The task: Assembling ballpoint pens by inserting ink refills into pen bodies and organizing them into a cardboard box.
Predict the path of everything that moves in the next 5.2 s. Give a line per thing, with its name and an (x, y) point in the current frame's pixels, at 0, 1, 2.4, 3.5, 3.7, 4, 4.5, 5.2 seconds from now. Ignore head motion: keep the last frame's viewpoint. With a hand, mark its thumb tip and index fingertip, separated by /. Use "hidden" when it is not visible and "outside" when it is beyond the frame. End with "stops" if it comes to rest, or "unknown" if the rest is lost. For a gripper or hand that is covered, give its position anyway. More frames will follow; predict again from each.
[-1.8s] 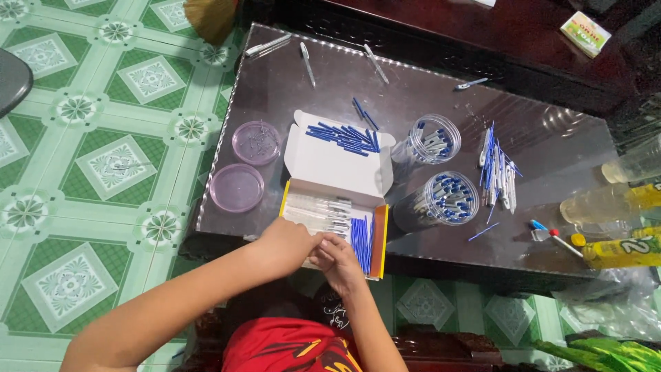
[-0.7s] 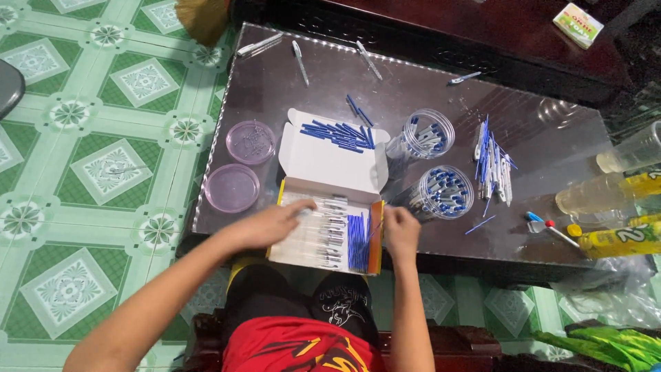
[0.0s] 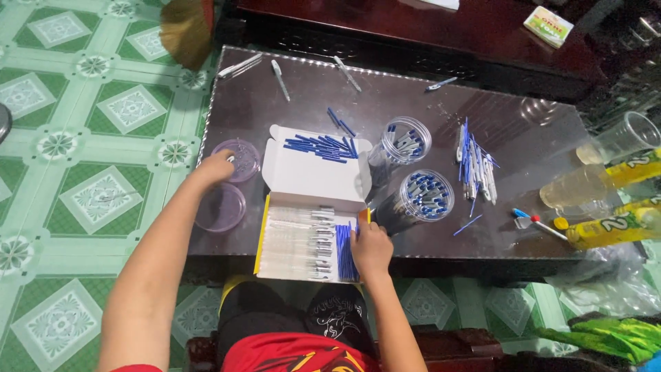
clear pen barrel: (229, 159) (311, 216) hidden hidden hidden hidden hidden hidden
clear pen barrel: hidden hidden (347, 258) (321, 270) (308, 265) (305, 261) (304, 278) (303, 289)
left hand: (231, 165)/(237, 151) (317, 238)/(323, 233) (346, 252)/(330, 198) (324, 279)/(318, 271) (314, 278)/(346, 252) (302, 272)/(341, 247) (321, 278)/(343, 259) (327, 280)/(353, 259)
right hand: (352, 233)/(361, 232) (402, 220)/(405, 222) (383, 241)/(377, 255) (353, 257)/(355, 283) (353, 246)/(357, 276) (364, 234)/(362, 269) (359, 243)/(350, 258) (367, 249)/(360, 258)

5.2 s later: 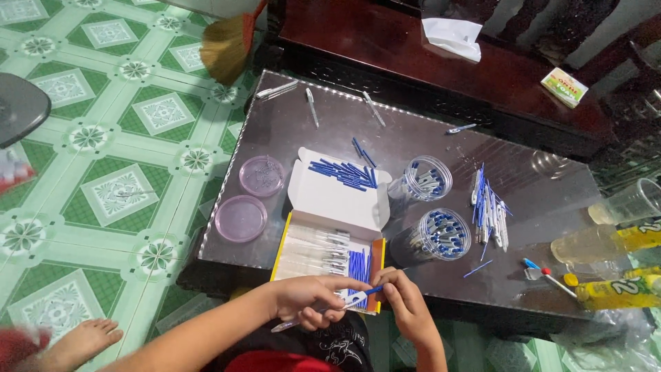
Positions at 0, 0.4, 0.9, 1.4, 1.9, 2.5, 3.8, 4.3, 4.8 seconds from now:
clear pen barrel: (318, 314) (312, 308) (287, 270) (284, 269) (298, 266) (295, 254) (256, 177) (306, 226) hidden
short blue pen tube: (375, 290) (393, 276) (359, 221) (353, 200) (362, 185) stops
left hand: (344, 308)/(370, 290) (334, 306)/(363, 291) (309, 253)/(323, 232) (306, 254)/(321, 234) (312, 270)/(330, 249) (318, 271)/(326, 263) (258, 185)/(260, 177) (313, 231)/(318, 221) (325, 267)/(327, 259)
right hand: (386, 282)/(378, 290) (411, 269)/(401, 277) (369, 226)/(370, 221) (361, 203)/(362, 202) (326, 254)/(320, 246) (330, 267)/(329, 260) (366, 261)/(374, 260) (369, 260)/(377, 257) (439, 239)/(440, 230)

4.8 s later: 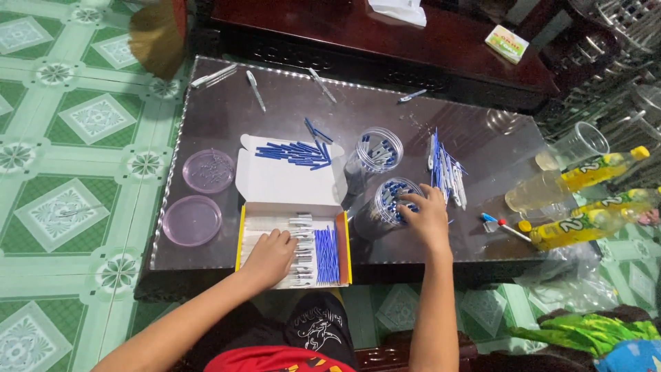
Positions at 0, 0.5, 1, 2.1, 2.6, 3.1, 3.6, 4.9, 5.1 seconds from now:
clear pen barrel: hidden hidden (371, 272) (256, 295) (244, 269) (236, 278) (238, 283) (215, 202) (197, 169)
short blue pen tube: hidden hidden hidden (335, 258) (302, 180) hidden hidden hidden hidden
left hand: (292, 254)/(294, 246) (285, 241)/(288, 225) (356, 299)/(352, 256) (272, 306)/(292, 278) (258, 268)/(272, 249) (265, 283)/(281, 269) (271, 288)/(285, 267) (221, 213)/(230, 205) (202, 175)/(205, 173)
right hand: (399, 208)/(400, 199) (396, 201)/(397, 200) (394, 275)/(394, 273) (347, 248)/(347, 270) (315, 183)/(314, 181) (289, 253)/(272, 260) (290, 265)/(280, 271) (348, 220)/(348, 226) (328, 232)/(336, 236)

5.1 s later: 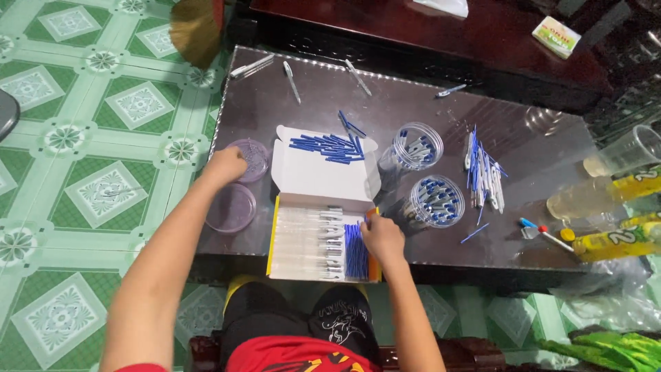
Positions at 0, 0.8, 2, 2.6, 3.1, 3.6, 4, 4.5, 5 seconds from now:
clear pen barrel: (237, 156) (319, 214) hidden hidden hidden hidden hidden hidden hidden
clear pen barrel: hidden hidden hidden (388, 316) (291, 305) (307, 286) (292, 279) (274, 246) (267, 254)
short blue pen tube: hidden hidden hidden (410, 326) (373, 297) (351, 279) (366, 232) (335, 161) (335, 161)
left hand: (241, 162)/(243, 160) (326, 232)/(335, 231) (328, 229)/(338, 220) (384, 329)/(395, 292) (335, 311)/(321, 312) (333, 288)/(351, 272) (304, 275)/(323, 272) (293, 244)/(303, 235) (296, 264)/(306, 245)
right hand: (360, 226)/(367, 231) (365, 221)/(369, 223) (423, 207)/(424, 201) (409, 324)/(401, 319) (344, 303)/(349, 321) (361, 265)/(348, 283) (373, 233)/(364, 234) (333, 188)/(339, 173) (305, 254)/(302, 248)

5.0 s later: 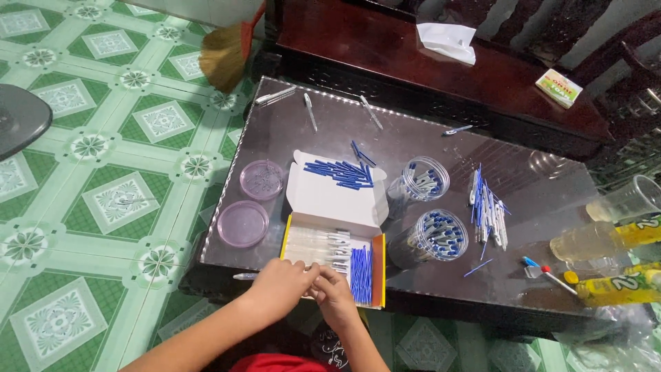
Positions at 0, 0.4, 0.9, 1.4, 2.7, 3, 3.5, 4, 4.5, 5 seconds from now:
clear pen barrel: (274, 273) (277, 270) (261, 265) (276, 220) hidden hidden hidden hidden hidden hidden
clear pen barrel: hidden hidden hidden hidden hidden hidden (488, 277) (399, 315) (386, 289) (351, 285)
short blue pen tube: hidden hidden hidden hidden hidden hidden hidden (383, 312) (414, 299) (393, 287)
left hand: (301, 286)/(312, 267) (306, 284)/(306, 278) (296, 267)/(312, 261) (286, 226)/(296, 213) (340, 254)/(345, 244) (338, 238)/(332, 233) (384, 277)/(387, 239) (379, 319)/(381, 313) (365, 282)/(374, 278) (356, 291)/(351, 297)
right hand: (311, 276)/(308, 270) (314, 276)/(312, 271) (380, 257)/(370, 261) (362, 264)/(371, 273) (443, 233)/(453, 225) (430, 223)/(437, 223) (499, 283)/(505, 275) (415, 318)/(415, 319) (422, 290)/(420, 320) (405, 285)/(407, 302)

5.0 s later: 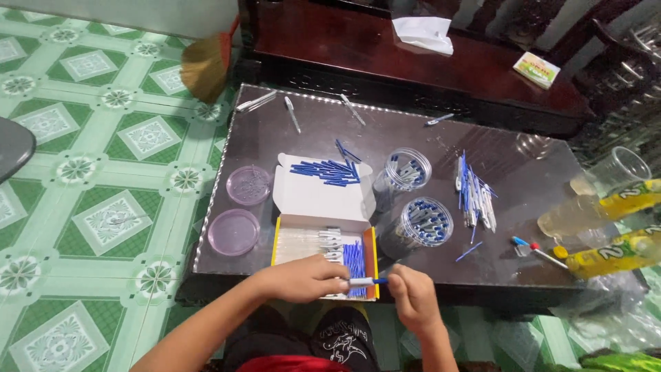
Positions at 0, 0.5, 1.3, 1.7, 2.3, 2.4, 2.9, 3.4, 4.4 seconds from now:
clear pen barrel: (341, 282) (330, 291) (327, 266) (324, 260) (284, 221) (282, 222) (305, 247) (297, 242) (245, 183)
short blue pen tube: (380, 280) (375, 283) (394, 262) (394, 241) (334, 201) (335, 200) (337, 185) stops
blue ink refill: hidden hidden (362, 261) (362, 252) (311, 202) (309, 202) (339, 237) (358, 256) hidden
left hand: (346, 288)/(342, 294) (352, 291)/(370, 294) (334, 271)/(362, 247) (326, 262)/(364, 248) (284, 226)/(305, 209) (284, 227)/(303, 210) (307, 250)/(328, 240) (299, 246)/(315, 237) (252, 194)/(252, 191)
right hand: (393, 277)/(397, 293) (371, 285)/(367, 283) (417, 257)/(406, 266) (414, 231)/(403, 230) (341, 197)/(340, 197) (340, 197)/(344, 197) (332, 233)/(328, 235) (357, 256)/(366, 263) (355, 257)/(360, 255)

